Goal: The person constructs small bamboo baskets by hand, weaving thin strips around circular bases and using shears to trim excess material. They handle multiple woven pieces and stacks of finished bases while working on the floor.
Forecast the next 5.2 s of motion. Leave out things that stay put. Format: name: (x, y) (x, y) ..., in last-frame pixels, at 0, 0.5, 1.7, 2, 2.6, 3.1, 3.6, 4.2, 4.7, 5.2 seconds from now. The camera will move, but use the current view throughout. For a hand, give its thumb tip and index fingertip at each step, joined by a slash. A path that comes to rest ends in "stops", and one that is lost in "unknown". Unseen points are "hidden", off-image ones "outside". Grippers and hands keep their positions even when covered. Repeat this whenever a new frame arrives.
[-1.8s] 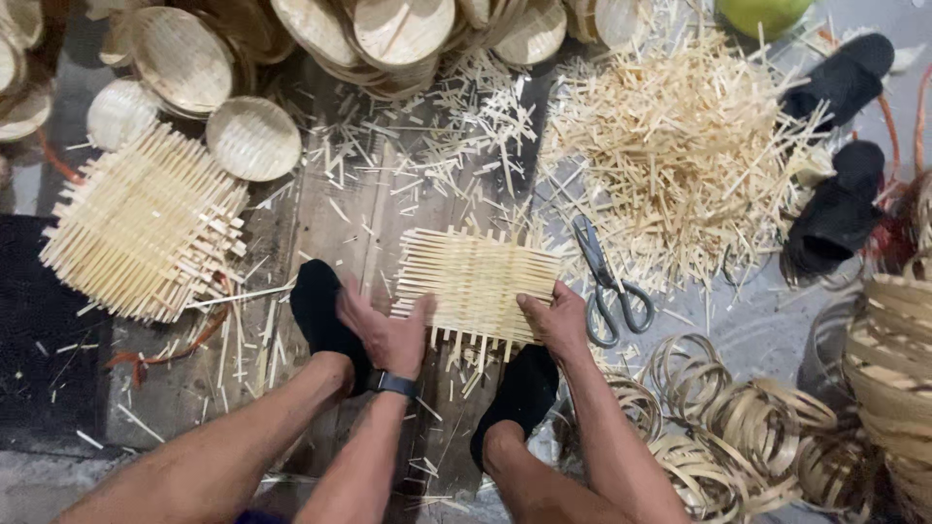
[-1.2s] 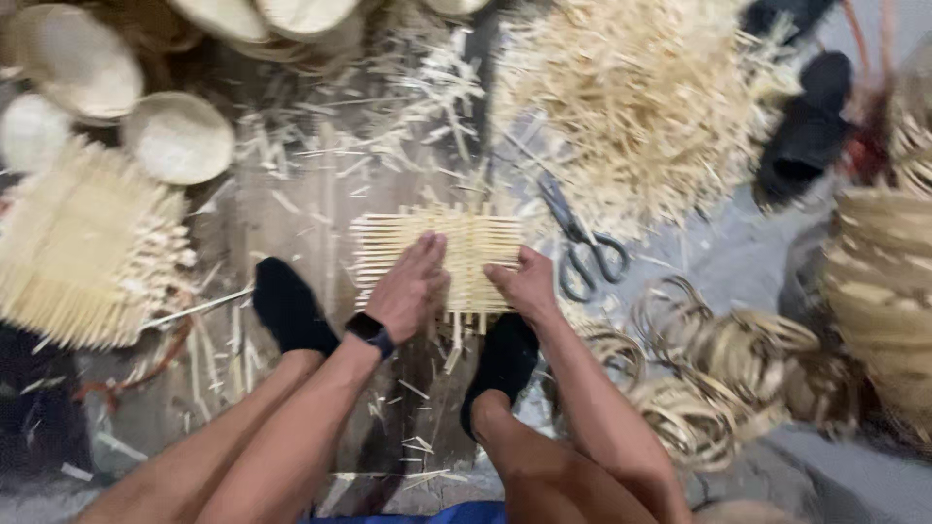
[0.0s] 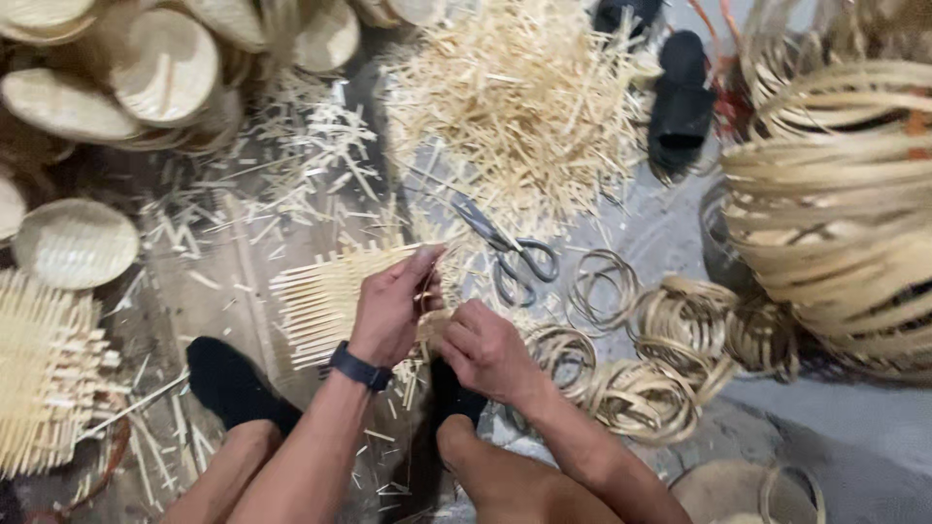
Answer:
woven bamboo mat: (349, 303) (349, 303) (349, 303) (349, 303) (349, 303) (349, 303) (349, 303) (349, 303) (377, 293) (375, 286)
bamboo ring: (437, 309) (430, 370) (408, 333) (395, 324) (398, 297) (397, 292) (402, 295) (402, 296) (407, 286) (402, 287)
left hand: (428, 258)/(441, 261) (401, 254)/(420, 306) (371, 272)/(374, 297) (356, 268)/(354, 287) (357, 294)/(350, 285) (359, 295)/(351, 285) (367, 294)/(359, 287) (365, 286)/(358, 288) (398, 249)/(401, 245) (400, 247)/(398, 248)
right hand: (446, 340)/(440, 322) (424, 320)/(414, 302) (417, 260)/(446, 297) (393, 263)/(437, 291) (432, 278)/(439, 266) (432, 278)/(438, 268) (434, 275)/(439, 265) (432, 277)/(433, 270) (404, 320)/(404, 337) (420, 259)/(427, 265)

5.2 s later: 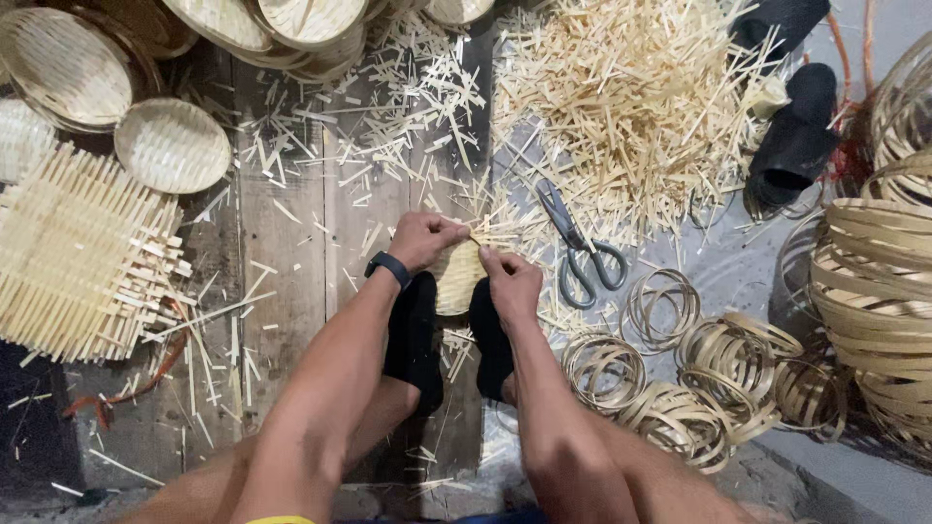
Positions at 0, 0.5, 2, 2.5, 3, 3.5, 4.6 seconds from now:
woven bamboo mat: (460, 268) (456, 268) (453, 282) (459, 280) (452, 281) (451, 280) (461, 290)
metal shears: (577, 243) (577, 243) (568, 279) (571, 305) (552, 320) (532, 295) (524, 288)
left hand: (463, 231)/(458, 232) (429, 230)/(422, 237) (460, 292)/(452, 254) (460, 298)/(458, 262) (454, 297)/(457, 263) (465, 295)/(464, 263) (458, 302)/(470, 267)
right hand: (484, 248)/(487, 256) (479, 228)/(483, 235) (571, 317)/(580, 297) (552, 322)/(549, 331) (522, 336)/(537, 357) (533, 321)/(564, 306) (545, 304)/(563, 291)

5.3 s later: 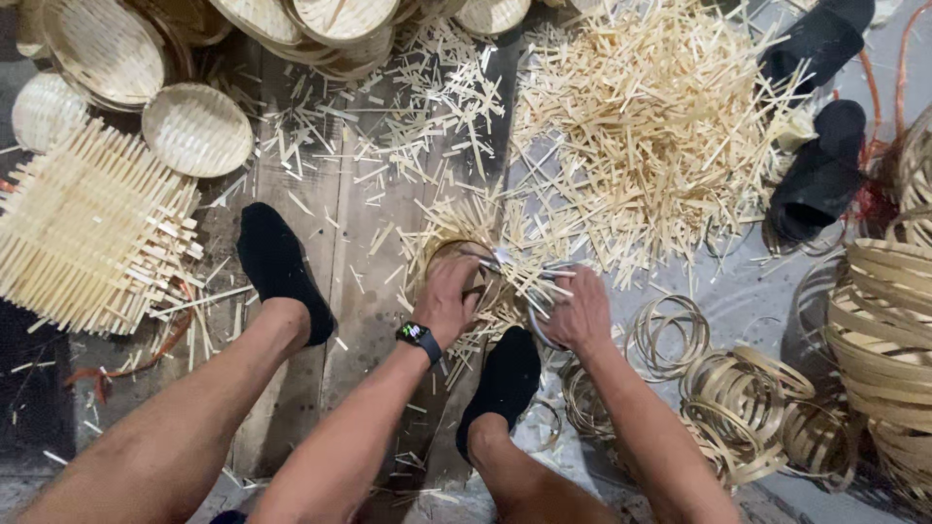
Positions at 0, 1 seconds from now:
right hand: (536, 307)/(562, 283) (558, 293)/(575, 285)

